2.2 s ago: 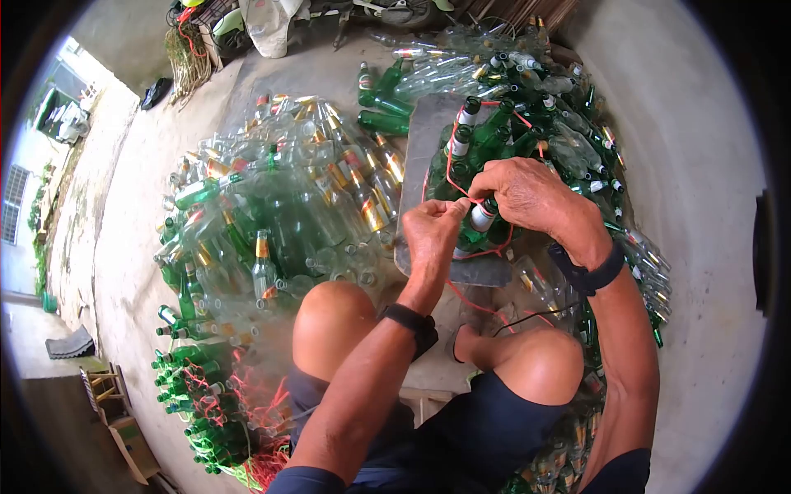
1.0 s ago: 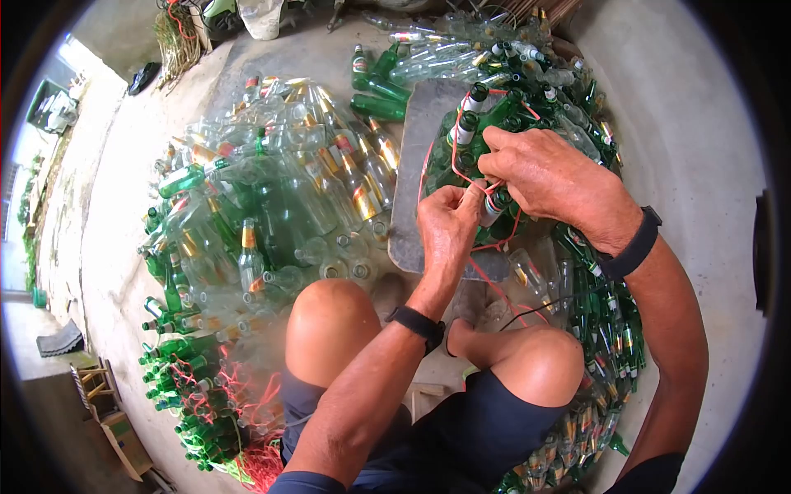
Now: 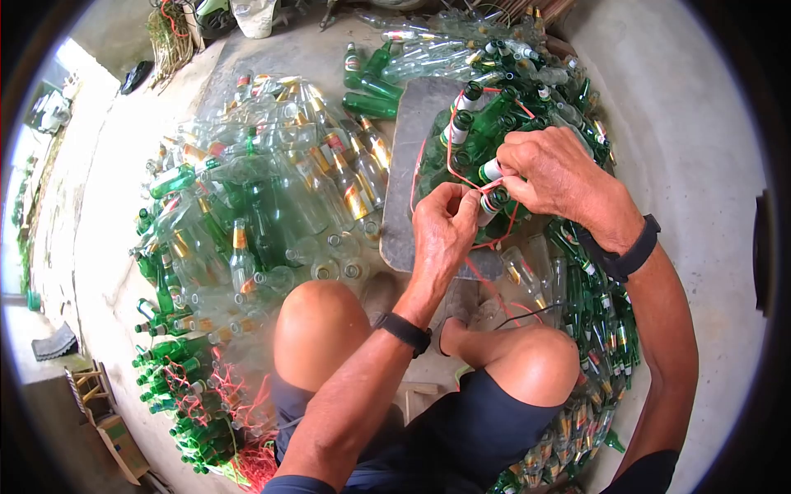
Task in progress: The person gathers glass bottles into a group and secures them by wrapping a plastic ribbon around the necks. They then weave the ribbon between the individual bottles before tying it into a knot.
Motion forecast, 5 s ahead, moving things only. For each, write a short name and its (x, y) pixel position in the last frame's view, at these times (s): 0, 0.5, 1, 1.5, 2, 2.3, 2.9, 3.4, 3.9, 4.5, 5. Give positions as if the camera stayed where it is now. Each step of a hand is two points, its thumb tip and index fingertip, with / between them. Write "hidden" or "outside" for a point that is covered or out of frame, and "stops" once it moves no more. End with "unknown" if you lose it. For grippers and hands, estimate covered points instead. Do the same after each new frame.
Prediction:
red plastic ribbon: (484, 188) (487, 190) (498, 183) (502, 177) (499, 183) (495, 184) (484, 186) stops
left hand: (473, 190)/(473, 200) (467, 198)/(466, 206) (480, 191)/(482, 199) (484, 189)/(485, 197) (479, 190)/(483, 190) (475, 193)/(478, 193) (471, 193)/(468, 195) (464, 188)/(456, 184) (462, 183)/(456, 178) (467, 180)/(459, 175) (470, 163)/(463, 161)
right hand: (516, 172)/(522, 169) (515, 170)/(522, 170) (525, 165)/(531, 157) (530, 152)/(533, 149) (522, 143)/(517, 139) (516, 149)/(511, 152) (513, 146)/(506, 146) (526, 198)/(528, 198) (498, 211)/(516, 190) stops

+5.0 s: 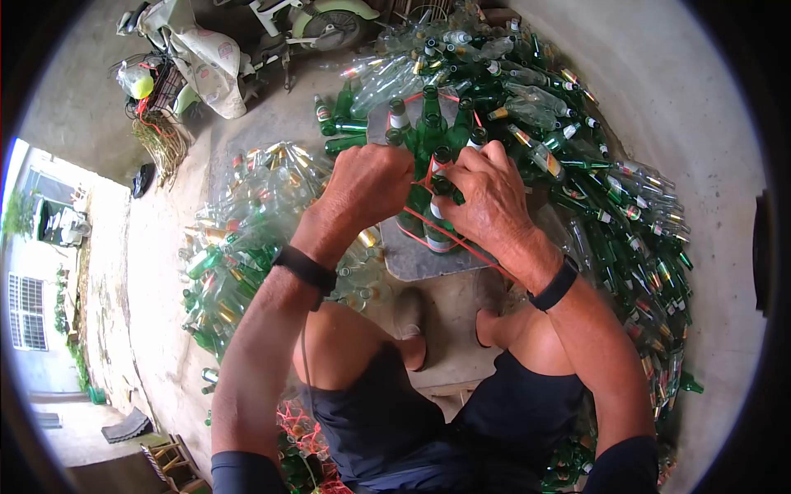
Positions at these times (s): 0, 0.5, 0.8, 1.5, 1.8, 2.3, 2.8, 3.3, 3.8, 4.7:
red plastic ribbon: (424, 183) (425, 181) (437, 223) (456, 258) (500, 284) (578, 307) (475, 326) (422, 180) stops
left hand: (403, 171)/(399, 172) (414, 167)/(406, 164) (408, 166)/(404, 161) (402, 163)/(401, 164) (402, 164)/(400, 164) (404, 164)/(402, 164) (411, 167)/(408, 163) (411, 161)/(407, 158) (411, 160)/(405, 159) (393, 165)/(387, 164)
right hand: (447, 196)/(449, 176) (457, 194)/(460, 178) (510, 227)/(508, 216) (535, 347)/(531, 351) (570, 386)/(568, 391) (678, 389)/(677, 384) (601, 374)/(607, 351) (467, 287)/(470, 268) (441, 201)/(443, 186) (449, 201)/(448, 188)

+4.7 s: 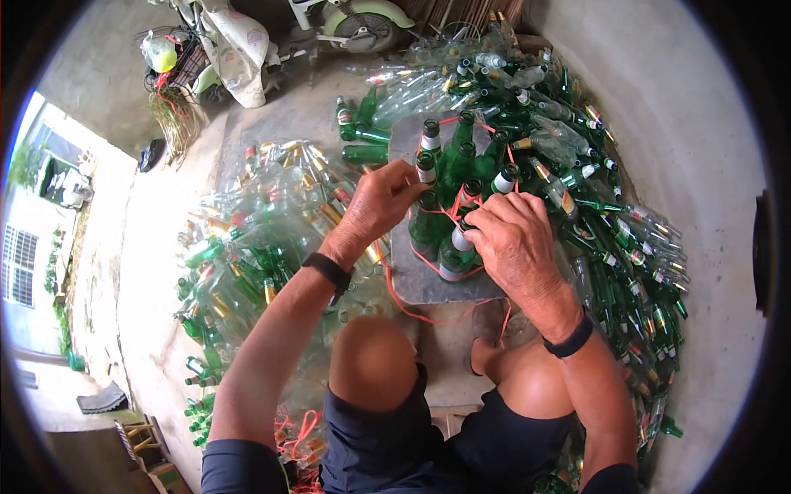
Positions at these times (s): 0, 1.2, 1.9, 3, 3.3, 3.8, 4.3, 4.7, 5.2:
red plastic ribbon: (449, 214) (476, 221) (444, 236) (446, 236) (447, 236) (452, 238) (469, 237) (479, 230) (479, 223)
bundle of green glass bottles: (457, 200) (462, 202) (456, 214) (436, 210) stops
left hand: (420, 188)/(414, 187) (439, 218)/(428, 243) (474, 253)/(471, 258) (456, 244)/(447, 256) (457, 243)/(445, 256) (452, 243)/(443, 264) (459, 240)/(453, 258) (465, 241)/(464, 255) (465, 242)/(467, 249)
right hand: (474, 236)/(477, 224) (515, 195)/(516, 173) (509, 182)/(500, 160) (477, 239)/(461, 246) (481, 246)/(467, 253) (480, 236)/(480, 232) (503, 214)/(508, 210) (505, 194)/(518, 187) (496, 186)/(502, 190)

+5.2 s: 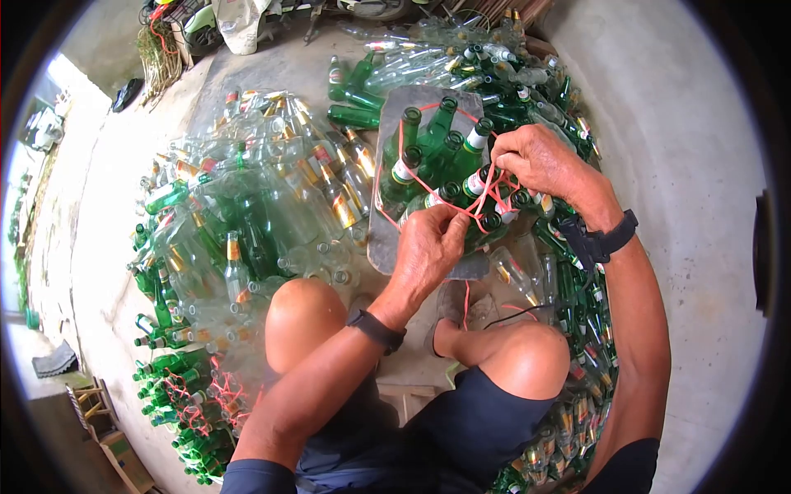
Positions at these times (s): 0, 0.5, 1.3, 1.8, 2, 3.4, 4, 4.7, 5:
red plastic ribbon: (482, 199) (476, 203) (457, 208) (452, 205) (467, 202) (452, 200) (456, 205) (464, 210) (463, 217)
left hand: (466, 215)/(463, 224) (463, 215)/(463, 223) (445, 207)/(442, 218) (430, 213)/(425, 216) (444, 201)/(435, 207) (415, 177)/(406, 177) (417, 184)/(413, 186) (462, 218)/(461, 212) (454, 230)/(454, 222)
right hand: (507, 166)/(511, 171) (493, 162)/(493, 170) (473, 217)/(494, 192) (478, 208)/(491, 191) (473, 211)/(490, 184) (478, 216)/(487, 190) (475, 224)/(492, 208) (519, 206)/(526, 190) (518, 208)/(524, 189)

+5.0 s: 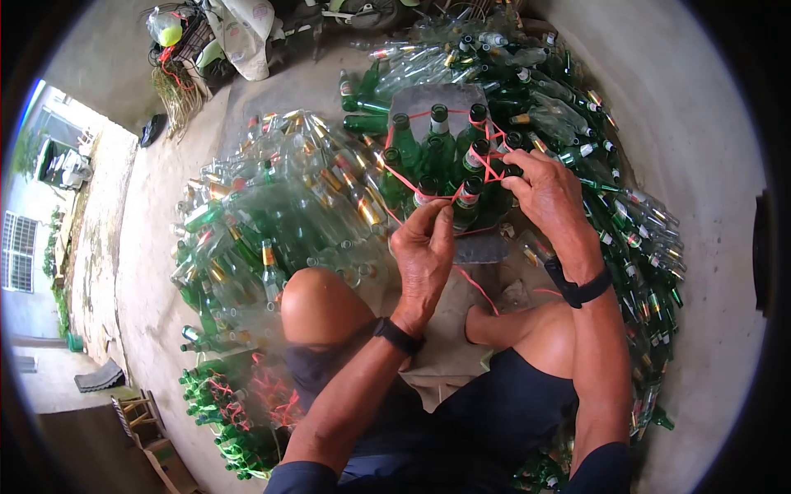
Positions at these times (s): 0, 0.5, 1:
red plastic ribbon: (455, 196) (444, 198) (434, 199)
left hand: (447, 209)/(448, 202) (442, 203)/(443, 220) (441, 199)/(442, 222)
right hand: (510, 181)/(513, 161) (464, 186)/(451, 187) (471, 193)/(450, 197)

